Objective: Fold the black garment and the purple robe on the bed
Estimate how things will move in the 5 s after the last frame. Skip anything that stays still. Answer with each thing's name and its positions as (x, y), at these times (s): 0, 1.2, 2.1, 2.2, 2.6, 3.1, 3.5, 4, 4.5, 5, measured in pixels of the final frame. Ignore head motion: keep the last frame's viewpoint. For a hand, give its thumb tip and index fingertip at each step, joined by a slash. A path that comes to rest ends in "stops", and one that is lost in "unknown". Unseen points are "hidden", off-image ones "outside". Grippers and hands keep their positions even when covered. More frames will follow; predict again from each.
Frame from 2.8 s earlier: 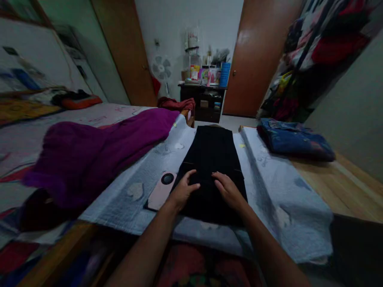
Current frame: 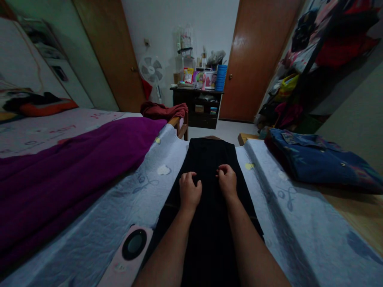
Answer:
left hand: (197, 181)/(196, 175) (197, 182)/(196, 181) (185, 170)/(187, 174) (184, 170)/(187, 174) (197, 175)/(197, 179) (194, 174)/(195, 178) (179, 169)/(180, 172) (180, 175)/(178, 164) (196, 178)/(197, 172) (196, 178)/(197, 172)
right hand: (220, 169)/(218, 167) (222, 168)/(219, 170) (222, 170)/(218, 171) (222, 168)/(219, 170) (214, 175)/(214, 172) (226, 166)/(223, 167) (215, 173)/(215, 172) (223, 170)/(220, 169) (219, 171)/(219, 171) (217, 173)/(218, 173)

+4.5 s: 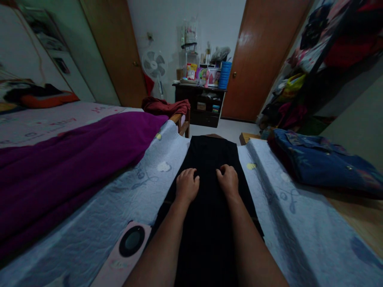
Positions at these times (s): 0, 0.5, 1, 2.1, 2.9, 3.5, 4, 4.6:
left hand: (197, 177)/(198, 170) (197, 177)/(198, 170) (197, 177)/(197, 170) (197, 176)/(196, 170) (189, 171)/(191, 163) (190, 170)/(191, 168) (185, 164)/(187, 164) (175, 161)/(173, 157)
right hand: (220, 170)/(220, 170) (218, 172)/(219, 173) (221, 168)/(222, 171) (237, 162)/(232, 168) (223, 167)/(223, 169) (232, 164)/(228, 167) (227, 165)/(226, 166) (227, 167)/(226, 170)

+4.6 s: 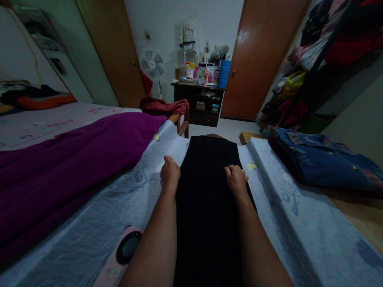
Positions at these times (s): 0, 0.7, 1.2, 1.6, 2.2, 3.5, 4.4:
left hand: (174, 162)/(172, 159) (222, 184)/(214, 168) (220, 185)/(213, 167) (221, 186)/(214, 167) (220, 186)/(213, 168) (220, 179)/(212, 167) (210, 153)/(207, 149)
right hand: (227, 168)/(226, 171) (228, 168)/(226, 169) (220, 172)/(219, 172) (223, 170)/(221, 171) (217, 172)/(220, 171) (222, 174)/(222, 167) (219, 175)/(217, 167)

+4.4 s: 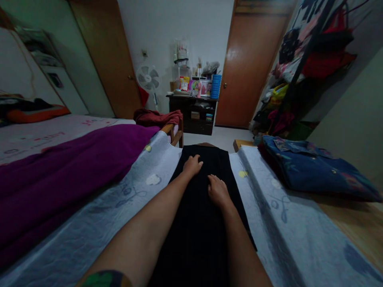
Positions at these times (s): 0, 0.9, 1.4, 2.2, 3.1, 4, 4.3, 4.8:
left hand: (201, 162)/(199, 158) (194, 164)/(201, 159) (198, 164)/(203, 162) (198, 212)/(200, 198) (192, 217)/(194, 201) outside outside outside
right hand: (210, 184)/(208, 176) (210, 185)/(208, 176) (202, 189)/(198, 179) (202, 190)/(199, 179) (200, 244)/(198, 219) outside/(198, 284) outside/(199, 286) outside

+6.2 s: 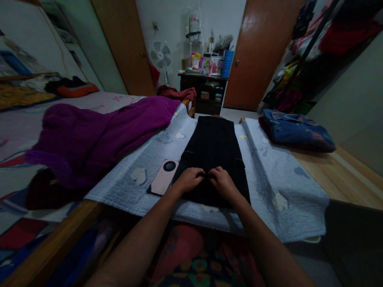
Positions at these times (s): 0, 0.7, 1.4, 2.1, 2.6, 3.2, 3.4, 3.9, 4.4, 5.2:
left hand: (203, 177)/(206, 178) (200, 175)/(203, 173) (201, 173)/(203, 169) stops
right hand: (211, 179)/(208, 175) (212, 175)/(209, 176) (204, 167)/(203, 169) (202, 170)/(200, 168) (204, 163)/(204, 166) (205, 164)/(204, 167) (202, 168)/(200, 169) (205, 165)/(203, 167) (200, 171)/(198, 171) (205, 169)/(204, 171)

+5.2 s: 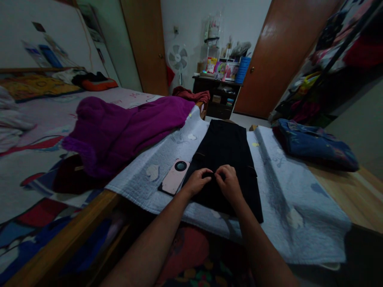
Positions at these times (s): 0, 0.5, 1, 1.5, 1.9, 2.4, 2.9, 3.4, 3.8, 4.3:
left hand: (211, 179)/(214, 174) (212, 179)/(216, 175) (213, 178)/(215, 174) (213, 178)/(216, 175) (211, 178)/(214, 175) (215, 179)/(217, 180) (224, 193)/(231, 185) (225, 203)/(230, 185) (229, 174)/(230, 169) (232, 184)/(229, 171)
right hand: (218, 174)/(217, 175) (216, 173)/(214, 175) (225, 167)/(224, 172) (215, 174)/(214, 175) (226, 167)/(225, 171) (260, 183)/(261, 189) (272, 211)/(278, 221) (240, 196)/(237, 184) (239, 173)/(234, 170) (228, 160)/(228, 154)

